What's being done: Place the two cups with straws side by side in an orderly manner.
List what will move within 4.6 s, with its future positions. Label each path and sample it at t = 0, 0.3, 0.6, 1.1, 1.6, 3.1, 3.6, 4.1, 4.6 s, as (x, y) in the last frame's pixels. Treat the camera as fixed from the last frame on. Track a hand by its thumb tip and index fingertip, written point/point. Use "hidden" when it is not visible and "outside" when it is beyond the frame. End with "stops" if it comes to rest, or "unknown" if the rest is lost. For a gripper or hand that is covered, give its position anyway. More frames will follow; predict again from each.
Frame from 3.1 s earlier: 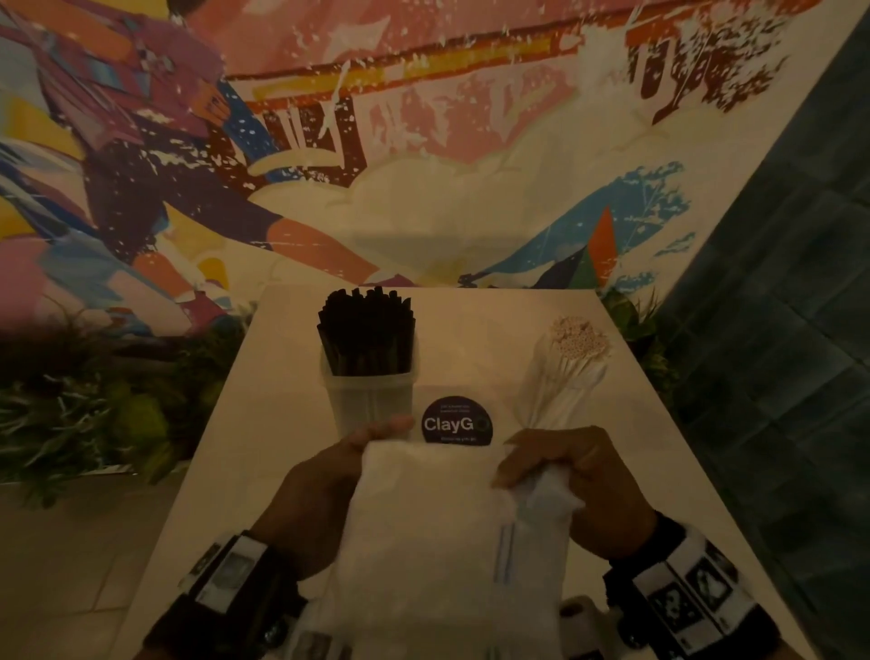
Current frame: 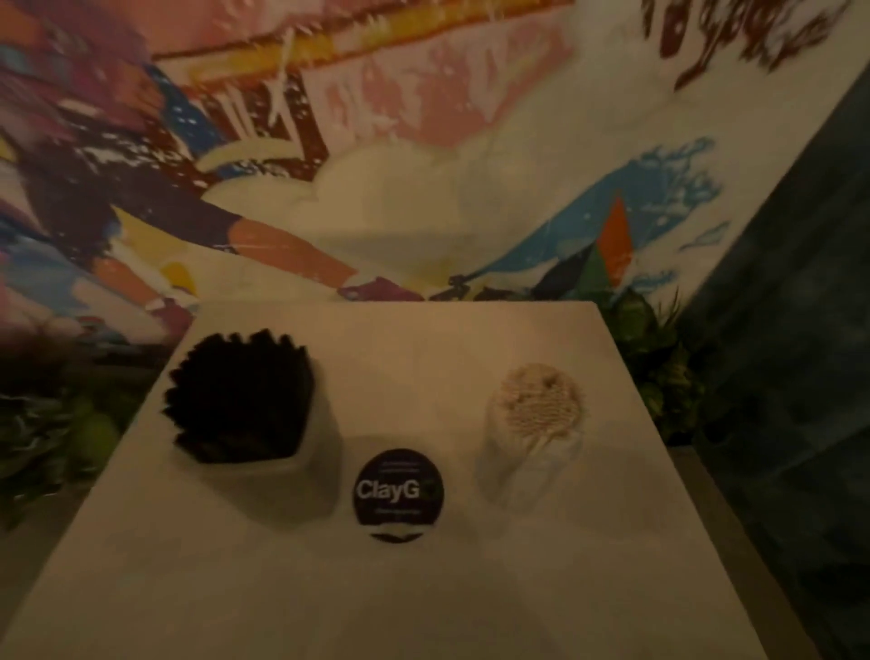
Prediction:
clear container of black straws: (254, 425) (254, 425) (254, 425) (288, 379) (344, 293) (352, 261) (340, 261) (336, 260) (330, 259)
clear cup of white straws: (531, 431) (531, 431) (531, 431) (494, 380) (443, 305) (455, 272) (462, 272) stops

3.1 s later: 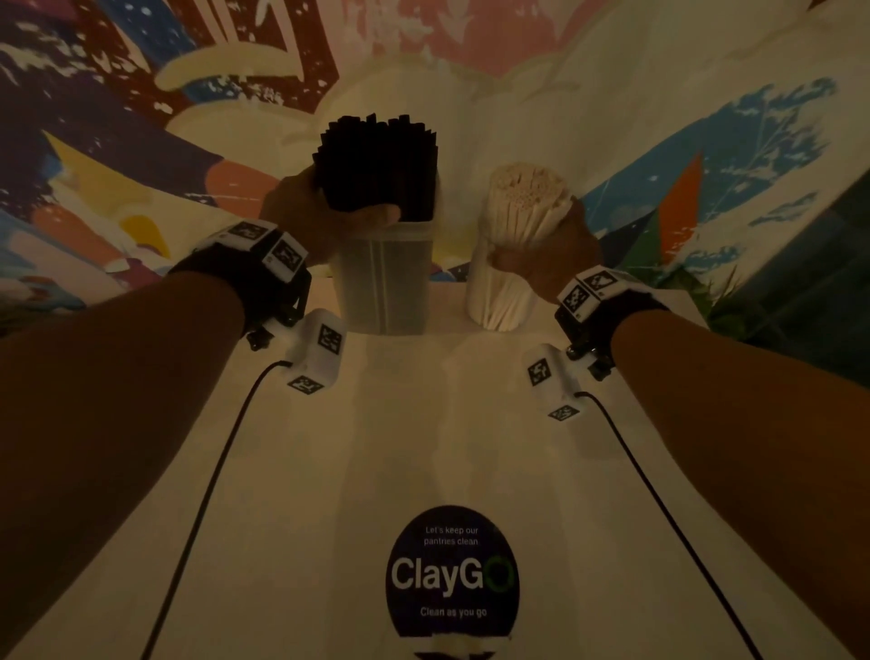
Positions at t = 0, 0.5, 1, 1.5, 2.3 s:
clear container of black straws: (379, 226) (363, 224) (357, 223) (350, 221) (359, 221)
clear cup of white straws: (517, 245) (525, 246) (527, 245) (530, 246) (536, 249)
left hand: (392, 206)/(344, 175) (377, 206)/(328, 184) (370, 226)/(326, 161) (367, 223)/(318, 161) (390, 218)/(334, 154)
right hand: (488, 254)/(561, 198) (500, 261)/(565, 199) (505, 259)/(572, 207) (505, 260)/(573, 208) (510, 266)/(578, 208)

